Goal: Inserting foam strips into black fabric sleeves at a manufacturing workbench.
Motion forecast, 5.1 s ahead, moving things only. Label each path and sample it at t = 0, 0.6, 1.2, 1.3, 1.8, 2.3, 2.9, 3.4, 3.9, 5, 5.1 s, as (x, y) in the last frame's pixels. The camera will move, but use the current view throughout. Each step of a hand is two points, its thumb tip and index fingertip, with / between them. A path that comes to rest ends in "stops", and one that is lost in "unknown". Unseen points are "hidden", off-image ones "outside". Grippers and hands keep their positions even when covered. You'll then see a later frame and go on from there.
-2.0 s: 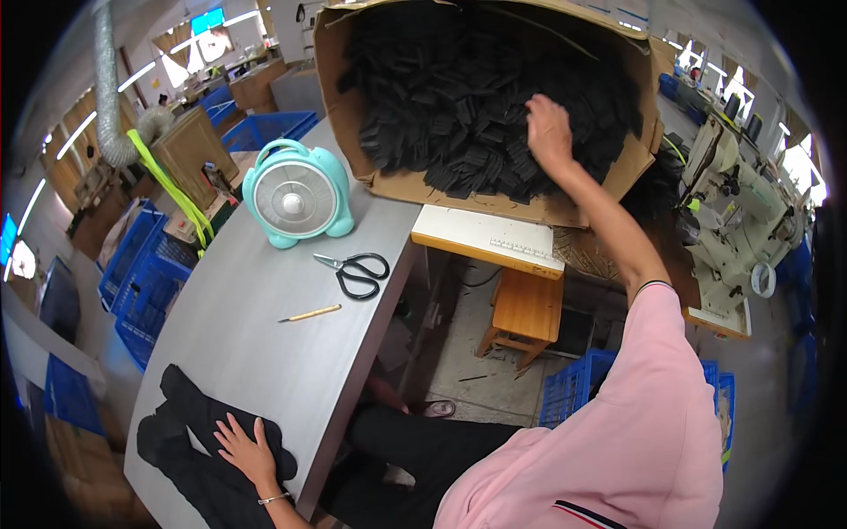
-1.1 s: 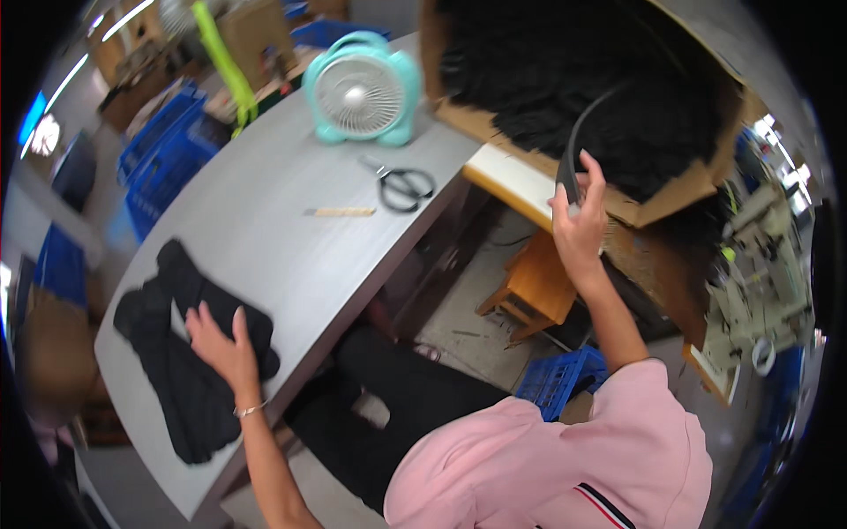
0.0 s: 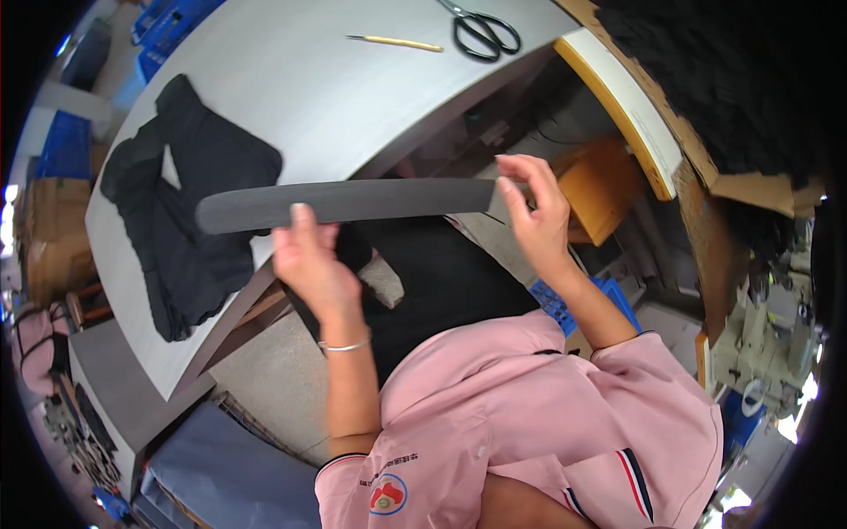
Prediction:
grey foam strip: (351, 201) (395, 169) (405, 194) (408, 197) (503, 201) (519, 200) (501, 213) (419, 194) (383, 215) (386, 227) (386, 228)
black fabric sleeve: hidden (208, 157) (209, 157) (211, 156) (223, 139) (314, 106) (277, 102) (262, 118) (268, 129) (281, 137) (281, 137)
left hand: (299, 207)/(304, 206) (287, 209)/(275, 197) (266, 202)/(257, 194) (264, 201)/(256, 195) (217, 169)/(219, 164) (340, 187)/(328, 171) (342, 185)/(340, 176) (326, 191)/(324, 179) (323, 202)/(331, 188) (349, 217)/(345, 199) (350, 217)/(347, 199)
right hand: (506, 187)/(506, 165) (412, 168)/(402, 153) (428, 188)/(413, 175) (429, 193)/(414, 180) (422, 213)/(417, 205) (438, 213)/(436, 206) (416, 236)/(410, 205) (407, 205)/(399, 189) (368, 206)/(362, 173) (367, 212)/(367, 195) (367, 213)/(368, 197)

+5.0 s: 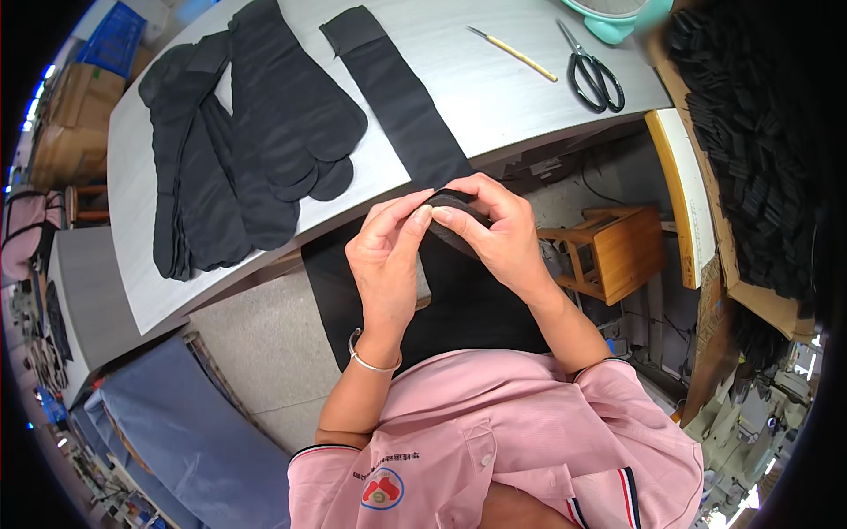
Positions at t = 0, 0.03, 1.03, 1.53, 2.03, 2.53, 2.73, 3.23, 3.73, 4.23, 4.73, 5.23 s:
grey foam strip: (457, 235) (456, 237) (488, 254) (496, 265) (487, 261) (481, 252) (488, 252) (499, 251) (504, 239) (493, 245) (522, 263) (505, 252)
black fabric sleeve: (400, 103) (399, 103) (415, 123) (411, 117) (411, 124) (409, 123) (408, 115) (412, 115) (409, 118) (410, 118) (418, 119) (417, 121)
left hand: (424, 212)/(425, 192) (425, 213)/(426, 193) (463, 224)/(467, 224) (461, 224)/(462, 225) (459, 229)/(463, 234) (461, 219)/(456, 219) (469, 220)/(462, 217) (476, 220)/(469, 219) (477, 209)/(473, 209) (481, 218)/(476, 218) (470, 206)/(476, 212) (479, 190)/(491, 189)
right hand: (443, 214)/(447, 196) (443, 214)/(447, 198) (470, 231)/(496, 211) (475, 237)/(478, 229) (471, 243)/(476, 235) (470, 227)/(481, 224) (478, 225)/(486, 217) (484, 223)/(497, 218) (491, 209)/(498, 195) (488, 211)/(494, 201) (496, 194)/(502, 188) (496, 205)/(506, 202)

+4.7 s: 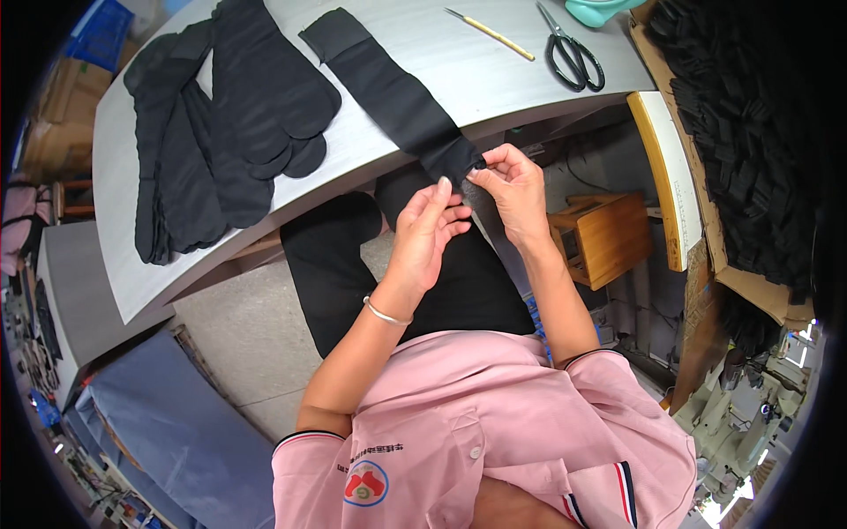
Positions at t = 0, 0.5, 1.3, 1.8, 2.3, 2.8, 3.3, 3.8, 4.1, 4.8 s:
grey foam strip: (500, 241) (482, 230) (485, 233) (474, 218) (459, 152) (461, 161) (470, 184) (473, 191) (461, 199) (474, 178)
black fabric sleeve: (393, 98) (392, 100) (390, 102) (377, 76) (381, 79) (384, 78) (381, 89) (380, 91) (393, 93) (386, 86)
left hand: (445, 183)/(452, 190) (453, 166)/(467, 166) (471, 173)/(489, 184) (422, 107)/(454, 115) (436, 113)/(452, 121) (423, 117)/(452, 130) (427, 131)/(453, 139) (429, 134)/(453, 141) (451, 155)/(470, 162) (426, 132)/(465, 148)
right hand: (473, 172)/(479, 165) (472, 182)/(483, 179) (472, 178)/(478, 179) (442, 136)/(460, 107) (451, 180)/(434, 133) (456, 190)/(437, 154) (472, 212)/(454, 173) (472, 215)/(449, 173) (462, 207)/(457, 185) (464, 208)/(457, 174)

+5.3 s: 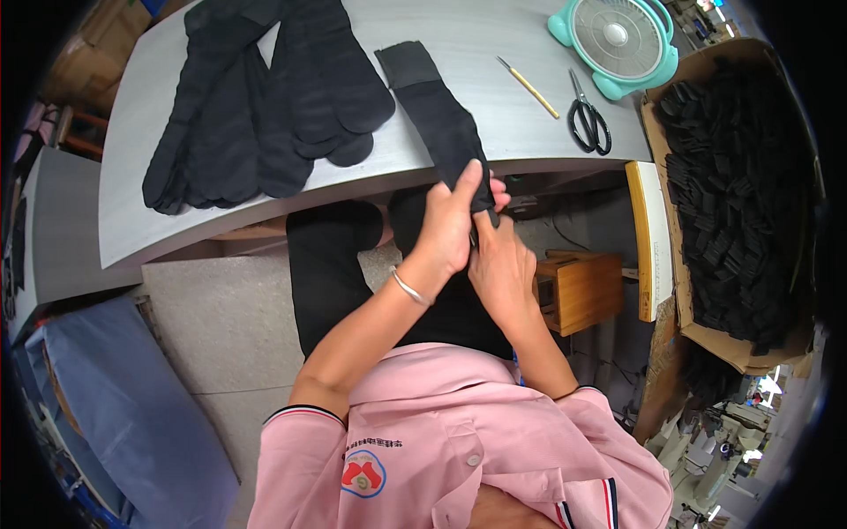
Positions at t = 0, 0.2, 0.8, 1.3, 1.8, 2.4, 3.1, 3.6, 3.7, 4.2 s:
grey foam strip: (491, 220) (472, 212) (493, 233) (491, 234) (492, 234) (492, 235) (474, 232) (474, 229) (484, 231) (474, 221)
black fabric sleeve: (441, 122) (442, 115) (452, 138) (446, 139) (460, 151) (454, 141) (429, 146) (439, 142) (444, 138) (433, 128)
left hand: (483, 166)/(496, 181) (478, 156)/(495, 176) (480, 170)/(495, 185) (474, 163)/(488, 178) (502, 206)/(500, 210) (483, 195)/(495, 208) (466, 174)/(473, 181) (471, 181)/(484, 199) (470, 175)/(485, 194) (463, 163)/(477, 177)
right hand: (478, 234)/(480, 218) (471, 221)/(473, 203) (479, 245)/(480, 221) (481, 260)/(479, 216) (478, 246)/(487, 218) (475, 254)/(479, 224) (472, 263)/(465, 216) (466, 247)/(464, 209) (473, 258)/(472, 208) (469, 252)/(466, 204)

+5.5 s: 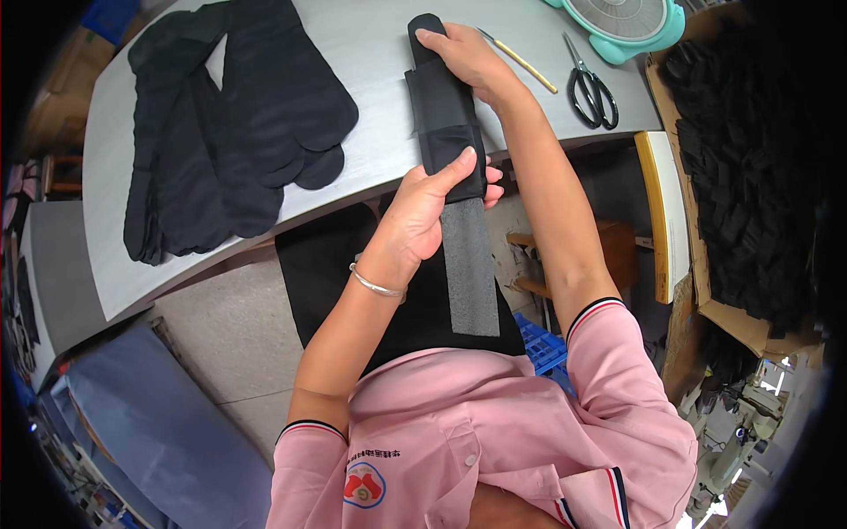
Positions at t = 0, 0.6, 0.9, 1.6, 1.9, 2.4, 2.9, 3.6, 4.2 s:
grey foam strip: (464, 231) (459, 244) (466, 269) (459, 266) (450, 266) (455, 266) (457, 287) (469, 282) (468, 288)
black fabric sleeve: (446, 116) (446, 131) (450, 149) (445, 155) (441, 150) (440, 147) (441, 165) (448, 156) (442, 162)
left hand: (471, 147)/(483, 163) (459, 161)/(484, 173) (475, 210)/(486, 213) (402, 185)/(477, 193) (439, 180)/(472, 191) (455, 188)/(474, 200) (461, 218)/(480, 224) (472, 202)/(486, 206) (471, 233)/(487, 230)
right hand: (416, 33)/(421, 53) (418, 32)/(427, 49) (413, 36)/(429, 46) (416, 30)/(430, 39) (414, 31)/(429, 36) (411, 30)/(428, 34) (409, 31)/(426, 35) (409, 16)/(425, 23) (408, 6)/(423, 15)

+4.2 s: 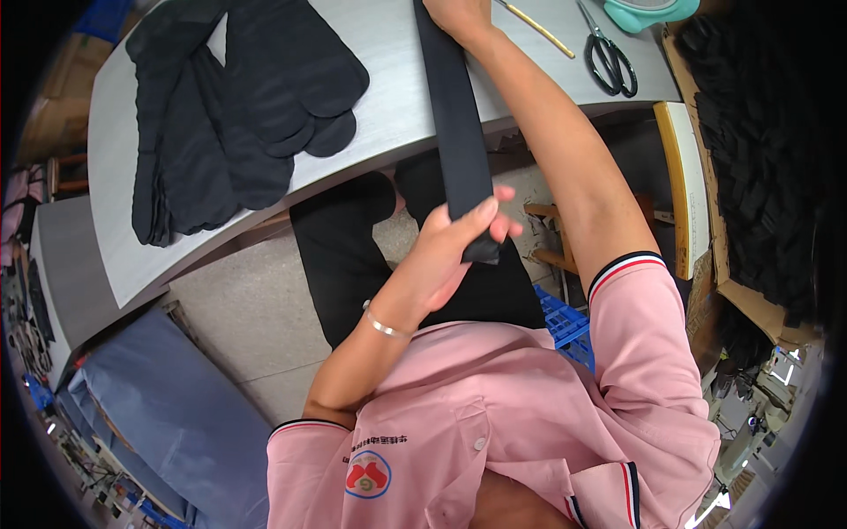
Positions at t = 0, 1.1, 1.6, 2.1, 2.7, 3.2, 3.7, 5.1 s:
black fabric sleeve: (458, 127) (435, 84) (431, 51) (467, 114) (486, 146) (501, 203) (512, 223) (455, 191)
wooden-handled awl: (537, 28) (537, 28) (537, 28) (537, 28) (537, 28) (537, 28) (537, 28) (507, 192)
left hand: (491, 198)/(506, 195) (444, 186)/(445, 178) (469, 165)/(463, 122) (471, 50)/(457, 17) (452, 49)/(426, 27) (473, 176)/(470, 154) (465, 165)/(468, 144) (458, 194)/(462, 167)
right hand: outside (457, 155)/(466, 169) (466, 165)/(474, 188) (506, 222)/(522, 240) (532, 256)/(534, 249) (498, 180)/(502, 167) (483, 170)/(485, 172) (510, 194)/(505, 175)

